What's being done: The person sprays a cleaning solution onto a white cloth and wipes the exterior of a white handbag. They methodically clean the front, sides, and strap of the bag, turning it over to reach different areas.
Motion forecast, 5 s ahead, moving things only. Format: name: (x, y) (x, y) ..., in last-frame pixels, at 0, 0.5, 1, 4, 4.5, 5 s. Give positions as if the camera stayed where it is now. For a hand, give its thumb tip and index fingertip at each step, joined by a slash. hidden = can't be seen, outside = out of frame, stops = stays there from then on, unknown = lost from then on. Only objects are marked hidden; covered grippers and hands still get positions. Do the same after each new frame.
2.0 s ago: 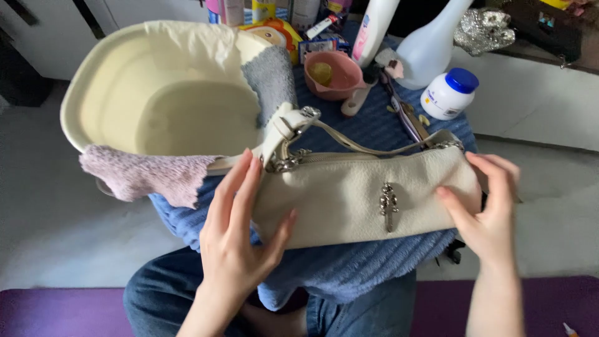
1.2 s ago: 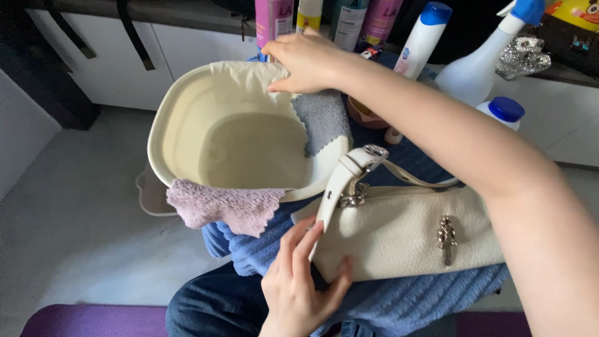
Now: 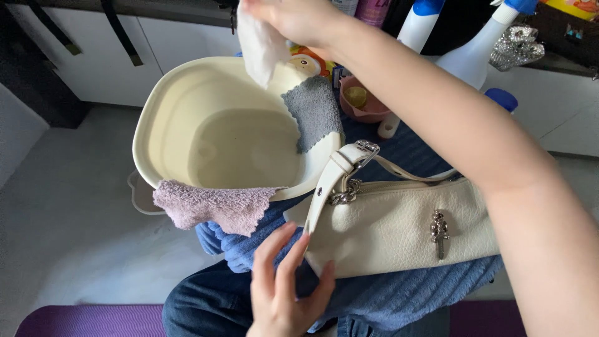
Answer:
crumpled white wipe: (260, 47) (253, 93) (255, 88) (259, 96) stops
yellow wet wipes pack: (307, 64) hidden hidden (284, 85) (301, 106) (292, 102)
left hand: (329, 262)/(304, 236) (259, 90)/(214, 18) (267, 89)/(224, 79) unknown
right hand: (246, 5)/(251, 17) (277, 51)/(265, 52) (248, 63)/(255, 83) (292, 103)/(289, 98) (288, 93)/(286, 89) (285, 84)/(289, 90)

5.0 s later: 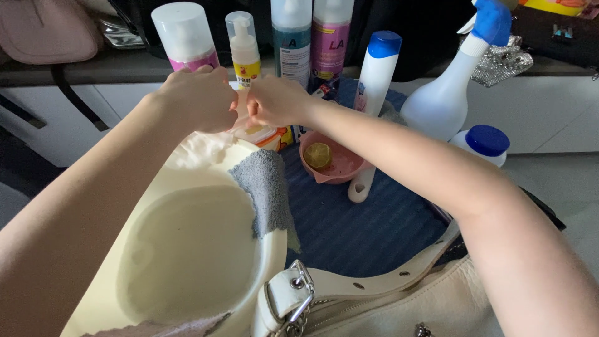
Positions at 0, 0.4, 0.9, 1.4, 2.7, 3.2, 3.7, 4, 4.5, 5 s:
thin white cloth wipe: hidden hidden hidden hidden hidden hidden (342, 48) (319, 67) (271, 72) (356, 126)
yellow wet wipes pack: (260, 133) (260, 132) (256, 129) (250, 125) (248, 122) (259, 115) (239, 124) stops
left hand: (229, 112)/(226, 111) (224, 110)/(221, 117) (237, 114)/(222, 120) (221, 113)/(214, 116) (249, 109)/(244, 97) (247, 124)/(242, 131) (261, 93)/(263, 98) (293, 79)/(281, 47) (244, 4)/(260, 22) (330, 83)/(326, 75)
right hand: (252, 116)/(257, 122) (246, 119)/(250, 109) (243, 109)/(252, 96) (230, 105)/(231, 101) unknown

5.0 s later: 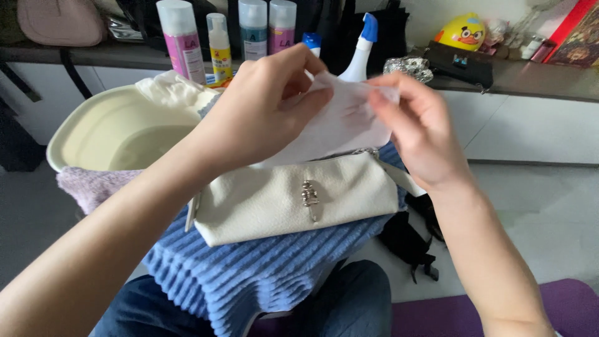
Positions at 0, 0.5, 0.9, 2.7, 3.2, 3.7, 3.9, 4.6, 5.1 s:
thin white cloth wipe: (337, 122) (349, 154) (344, 158) (244, 251) (243, 246) (300, 142) (323, 142) (335, 141) (339, 145)
spray bottle with blue trigger: (358, 66) (358, 66) (358, 66) (358, 66) (421, 95) hidden (496, 214) (517, 214) (510, 210)
left hand: (324, 93)/(322, 90) (381, 126)/(350, 134) (366, 80)/(331, 110) (258, 237)/(258, 275) (250, 259)/(265, 262) (254, 123)/(310, 126) (297, 136)/(329, 93) (299, 111)/(336, 94) (299, 112)/(345, 103)
right hand: (371, 99)/(361, 89) (387, 106)/(371, 100) (378, 94)/(362, 111) (383, 91)/(439, 69) (405, 48)/(408, 61) (457, 80)/(451, 79) (419, 188)/(420, 172) (413, 177)/(402, 170) (408, 174)/(399, 175)

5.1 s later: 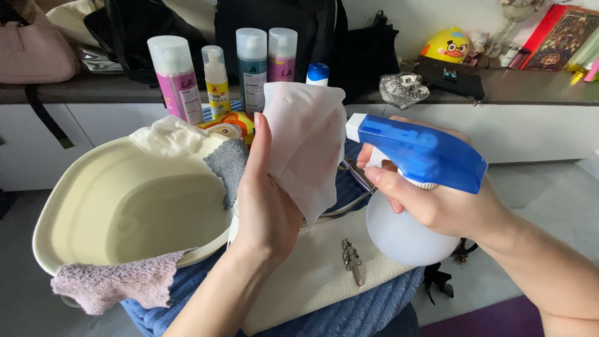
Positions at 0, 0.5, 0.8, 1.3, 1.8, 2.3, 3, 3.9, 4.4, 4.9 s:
thin white cloth wipe: (304, 145) (307, 145) (306, 147) (288, 148) (282, 156) (283, 157) (311, 152) (370, 166) (380, 121) (325, 119)
spray bottle with blue trigger: (415, 197) (414, 207) (412, 204) (441, 117) (368, 97) (363, 103) (342, 108) stops
left hand: (260, 118)/(307, 104) (258, 119)/(310, 106) (256, 120)/(310, 113) (241, 121)/(286, 105) (236, 124)/(275, 104) (237, 127)/(279, 111) (284, 139)/(327, 128) (260, 236)/(255, 218) (245, 248)/(242, 233) (235, 248)/(234, 236)
right hand: (370, 166)/(363, 168) (365, 179)/(361, 180) (360, 177)/(359, 182) (440, 44)/(435, 56) (363, 47)/(370, 42) (357, 68)/(383, 73) (327, 146)/(321, 141) (351, 146)/(355, 151) (374, 101)/(384, 136) (330, 77)/(332, 107)

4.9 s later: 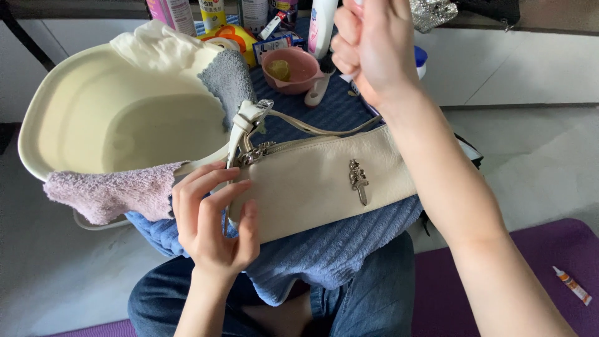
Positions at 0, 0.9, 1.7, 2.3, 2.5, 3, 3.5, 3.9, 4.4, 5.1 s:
white leather handbag: (332, 183) (332, 183) (332, 183) (332, 183) (332, 183) (332, 183) (332, 183) (337, 198) (341, 203) (344, 207)
thin white cloth wipe: (354, 42) (349, 113) (347, 106) (350, 118) (345, 117) (364, 136) (425, 153) (516, 160) (432, 158) (436, 157)
left hand: (245, 200)/(243, 187) (301, 173)/(283, 142) (330, 130)/(324, 99) (295, 138)/(291, 122) (274, 158)/(287, 107) (359, 130)/(329, 104) (403, 138)/(383, 94) (366, 180)/(343, 151) (363, 179)/(340, 162) (363, 176)/(349, 172)
right hand: outside/(365, 24) (352, 115)/(337, 105) (379, 61)/(377, 72) (362, 81)/(345, 69) (381, 77)/(359, 42) (404, 99)/(376, 36) (486, 107)/(428, 94) (530, 163)/(558, 159) (400, 175)/(404, 138) (422, 175)/(423, 145)

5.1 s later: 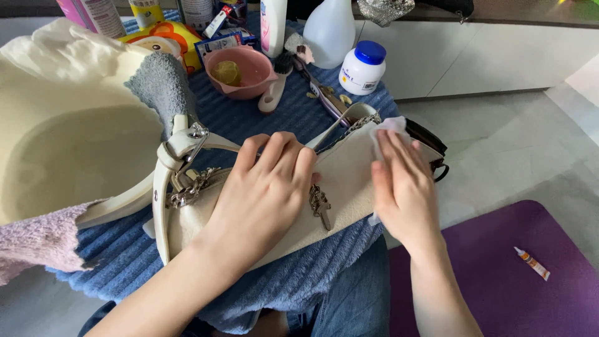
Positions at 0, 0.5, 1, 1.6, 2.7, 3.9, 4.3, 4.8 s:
thin white cloth wipe: (389, 145) (370, 152) (367, 159) (378, 163) (371, 177) (373, 149) (364, 155) (355, 183)
left hand: (315, 171)/(301, 167) (308, 167)/(302, 167) (306, 173)/(304, 170) (309, 179)/(309, 173) (324, 186)/(305, 186) (313, 183)/(296, 184) (308, 178)/(292, 185) (307, 179)/(293, 183)
right hand: (376, 165)/(376, 134) (360, 181)/(349, 158) (359, 191)/(352, 165) (367, 175)/(368, 140) (366, 158)/(365, 136) (349, 190)/(358, 145) (347, 200)/(348, 158) (347, 204)/(342, 181)

